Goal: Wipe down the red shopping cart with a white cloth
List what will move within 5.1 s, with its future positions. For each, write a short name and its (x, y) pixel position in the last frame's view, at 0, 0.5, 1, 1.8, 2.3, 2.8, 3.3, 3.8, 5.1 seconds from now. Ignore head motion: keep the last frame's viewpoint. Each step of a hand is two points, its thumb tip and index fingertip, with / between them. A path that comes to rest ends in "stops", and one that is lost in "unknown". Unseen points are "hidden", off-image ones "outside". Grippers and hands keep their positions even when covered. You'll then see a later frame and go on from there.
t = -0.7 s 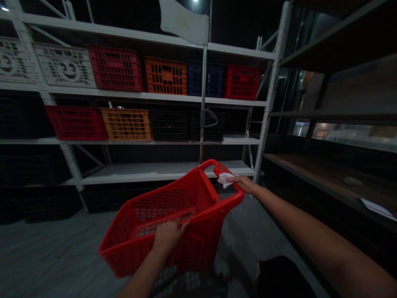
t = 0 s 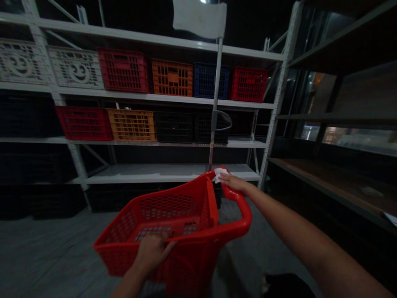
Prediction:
red shopping cart: (177, 228) (176, 230) (179, 230) (177, 224) (175, 222) (176, 219) (179, 219) (180, 218) (178, 216)
white cloth: (220, 175) (217, 194) (218, 199) (214, 212) (221, 185) (216, 189) (219, 201) (236, 179) (233, 182)
left hand: (176, 239)/(167, 245) (167, 240)/(158, 244) (166, 241)/(158, 244) (178, 238)/(182, 227) (204, 240)/(190, 238) (195, 237)/(181, 238) (192, 228)/(185, 233) (188, 223)/(182, 229) (153, 215)/(155, 225)
right hand: (220, 182)/(215, 179) (227, 197)/(219, 199) (221, 192)/(217, 199) (226, 221)/(215, 216) (226, 185)/(221, 185) (225, 183)/(218, 182) (216, 221)/(215, 204) (238, 186)/(236, 180) (237, 188)/(233, 178)

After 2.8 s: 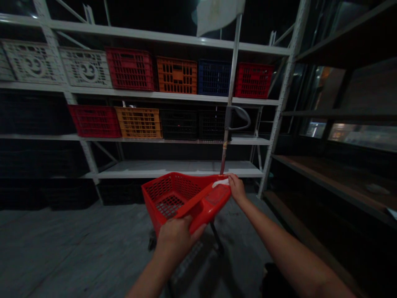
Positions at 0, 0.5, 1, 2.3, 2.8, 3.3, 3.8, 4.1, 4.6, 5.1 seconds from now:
red shopping cart: (185, 209) (188, 208) (189, 208) (186, 206) (172, 211) (165, 215) (165, 218) (162, 216) (165, 214) (172, 210)
white cloth: (221, 183) (224, 193) (240, 174) (238, 176) (201, 197) (211, 193) (202, 157) (201, 184) (202, 169) (209, 194)
left hand: (203, 224)/(190, 225) (200, 216)/(193, 221) (196, 212)/(191, 218) (164, 204)/(166, 214) (190, 203)/(184, 196) (190, 206)/(180, 198) (189, 209)/(181, 200) (184, 212)/(177, 200) (182, 211)/(176, 200) (185, 206)/(180, 196)
right hand: (230, 177)/(223, 176) (222, 212)/(220, 197) (243, 180)/(240, 175) (241, 182)/(237, 173) (204, 200)/(200, 196) (220, 184)/(209, 192) (212, 152)/(205, 152) (197, 181)/(197, 182) (201, 163)/(199, 164) (204, 190)/(207, 190)

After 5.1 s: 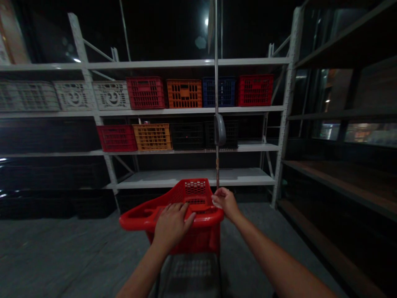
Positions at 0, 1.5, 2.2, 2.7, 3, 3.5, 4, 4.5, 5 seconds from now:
red shopping cart: (182, 217) (189, 218) (203, 223) (212, 227) (212, 228) (207, 224) stops
white cloth: (216, 201) (203, 232) (217, 200) (209, 215) (186, 193) (177, 206) (179, 189) (175, 217) (233, 219)
left hand: (193, 213)/(189, 204) (187, 207)/(191, 202) (178, 211)/(181, 205) (191, 232)/(177, 240) (186, 228)/(173, 236) (177, 231)/(165, 239) (177, 232)/(165, 241) (171, 220)/(163, 227) (171, 215)/(162, 223)
right hand: (211, 197)/(214, 197) (193, 214)/(197, 216) (223, 212)/(218, 202) (215, 212)/(209, 207) (187, 211)/(179, 207) (176, 218)/(169, 219) (180, 192)/(176, 192) (177, 223)/(170, 218) (235, 231)/(226, 219)

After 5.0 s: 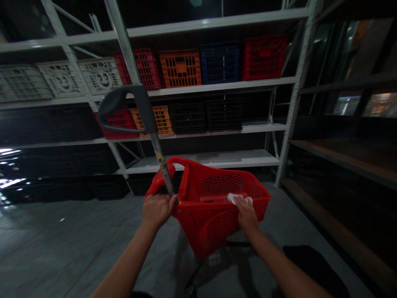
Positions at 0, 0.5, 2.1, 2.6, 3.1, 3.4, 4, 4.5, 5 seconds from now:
white cloth: (238, 199) (206, 196) (228, 221) (216, 233) (207, 243) (209, 249) (213, 254) (215, 248) (223, 262)
left hand: (176, 196)/(169, 204) (175, 192)/(167, 199) (203, 213)/(195, 191) unknown
right hand: (239, 209)/(230, 199) (208, 206)/(199, 194) (235, 220)/(227, 218) (226, 189)/(229, 190) (212, 156)/(214, 157) (211, 166)/(213, 168) (218, 190)/(214, 188) (219, 246)/(219, 236) (218, 244)/(225, 242)

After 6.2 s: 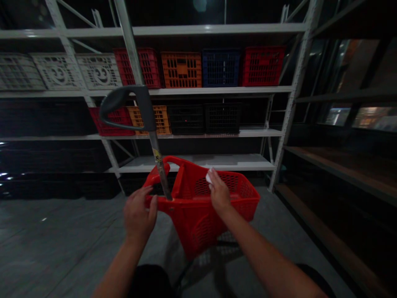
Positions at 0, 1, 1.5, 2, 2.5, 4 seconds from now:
red shopping cart: (205, 202) (205, 197) (203, 195) (201, 194) (193, 191) (189, 196)
white cloth: (209, 178) (197, 195) (184, 191) (244, 197) (233, 205) (228, 222)
left hand: (159, 199)/(156, 192) (166, 188)/(163, 196) unknown
right hand: (210, 190)/(203, 178) (201, 206)/(194, 195) (183, 198)/(180, 187) (248, 203)/(241, 195) (234, 210)/(228, 204) (228, 242)/(220, 226)

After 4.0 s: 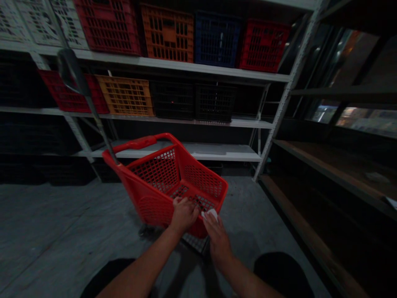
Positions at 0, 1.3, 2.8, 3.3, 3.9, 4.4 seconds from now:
red shopping cart: (171, 186) (182, 191) (178, 192) (181, 196) stops
white cloth: (211, 214) (229, 196) (191, 230) (214, 169) (198, 198) (201, 188)
left hand: (197, 207)/(196, 214) (183, 214)/(179, 221) (182, 234)/(177, 239) (172, 240)/(166, 246) (160, 234)/(156, 242) (188, 228)/(182, 222)
right hand: (210, 234)/(202, 219) (232, 202)/(226, 193) (193, 255)/(181, 244) (216, 176)/(209, 170) (198, 215)/(185, 207) (204, 199)/(194, 191)

